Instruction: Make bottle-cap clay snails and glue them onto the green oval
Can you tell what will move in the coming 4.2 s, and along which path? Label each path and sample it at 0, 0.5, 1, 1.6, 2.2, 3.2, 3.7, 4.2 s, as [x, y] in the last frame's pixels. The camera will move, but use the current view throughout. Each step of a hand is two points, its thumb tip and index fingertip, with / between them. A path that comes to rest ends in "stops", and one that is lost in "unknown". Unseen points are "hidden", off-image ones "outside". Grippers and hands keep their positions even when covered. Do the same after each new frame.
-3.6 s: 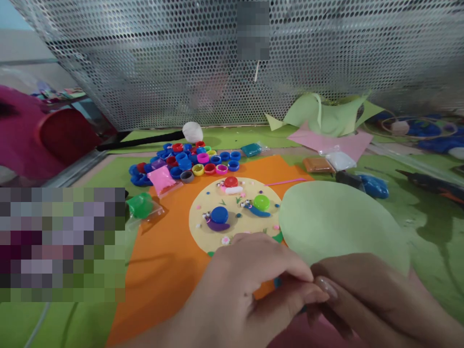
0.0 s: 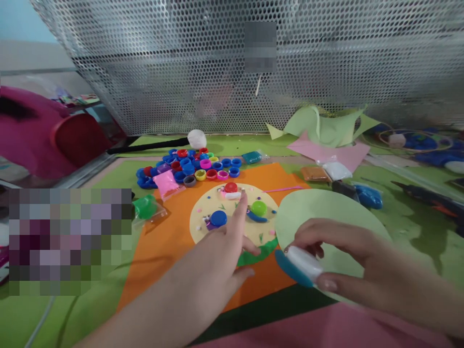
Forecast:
white bottle cap with teal clay body: [299, 265] [306, 257] [304, 253] [297, 258] [293, 274] [300, 270] [306, 262] [308, 270]
left hand: [248, 263]/[245, 195] [295, 296]/[271, 189] unknown
right hand: [314, 275]/[301, 249] [321, 257]/[310, 237] [322, 269]/[310, 241] [322, 260]/[300, 242] [329, 283]/[292, 265] [313, 275]/[304, 253] [326, 267]/[311, 238] [329, 280]/[308, 248]

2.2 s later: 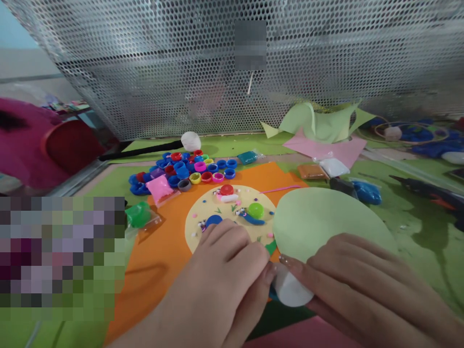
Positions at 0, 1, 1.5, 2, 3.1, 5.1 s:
white bottle cap with teal clay body: [291, 285] [299, 281] [304, 272] [306, 282] [303, 254] [296, 261]
left hand: [260, 261]/[260, 292] [244, 262]/[269, 239] [258, 270]/[282, 243] [300, 333]/[262, 199] [278, 263]/[240, 199] [261, 256]/[264, 231]
right hand: [329, 294]/[290, 275] [312, 285]/[302, 262] [326, 277]/[309, 246] [329, 293]/[306, 255] [308, 270]/[289, 241] [303, 268]/[289, 252]

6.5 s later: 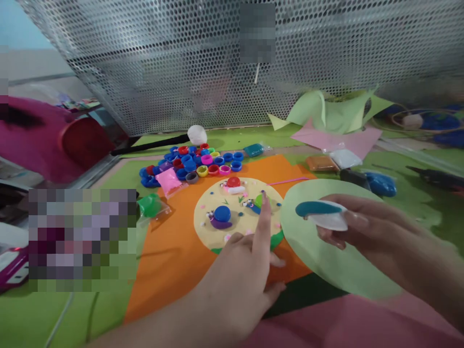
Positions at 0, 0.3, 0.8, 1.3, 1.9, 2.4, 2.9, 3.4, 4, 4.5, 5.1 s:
white bottle cap with teal clay body: [322, 214] [310, 209] [308, 208] [307, 209] stops
left hand: [281, 284]/[270, 200] [272, 279]/[297, 216] [264, 276]/[281, 212] [267, 279]/[288, 213] [263, 269]/[278, 196] [266, 274]/[300, 223] [267, 265]/[270, 191] [268, 274]/[302, 230] [268, 269]/[303, 223] [283, 274]/[321, 237] [272, 261]/[282, 196]
right hand: [339, 213]/[317, 215] [321, 204]/[313, 220] [320, 204]/[313, 213] [319, 206]/[312, 214] [319, 205]/[312, 218] [319, 205]/[310, 211] [317, 205]/[311, 214] [317, 204]/[312, 215] [321, 204]/[315, 214] [318, 202]/[312, 213] [318, 202]/[310, 212]

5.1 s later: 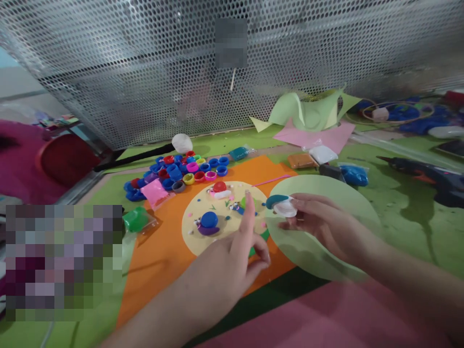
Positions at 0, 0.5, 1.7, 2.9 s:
left hand: [258, 262]/[257, 198] [264, 268]/[290, 229] [232, 218]/[236, 183] [265, 323]/[271, 303]

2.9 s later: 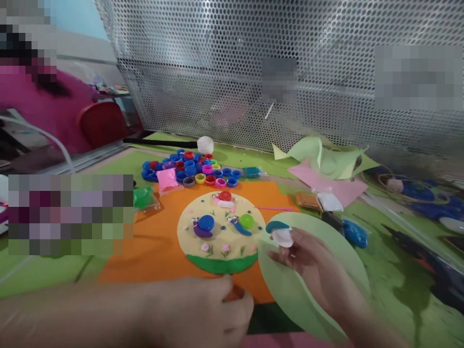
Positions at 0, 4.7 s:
white bottle cap with teal clay body: [280, 233] [308, 244]
left hand: [226, 346]/[238, 329] [233, 262]/[204, 283]
right hand: [292, 232]/[286, 240] [317, 252]/[299, 247]

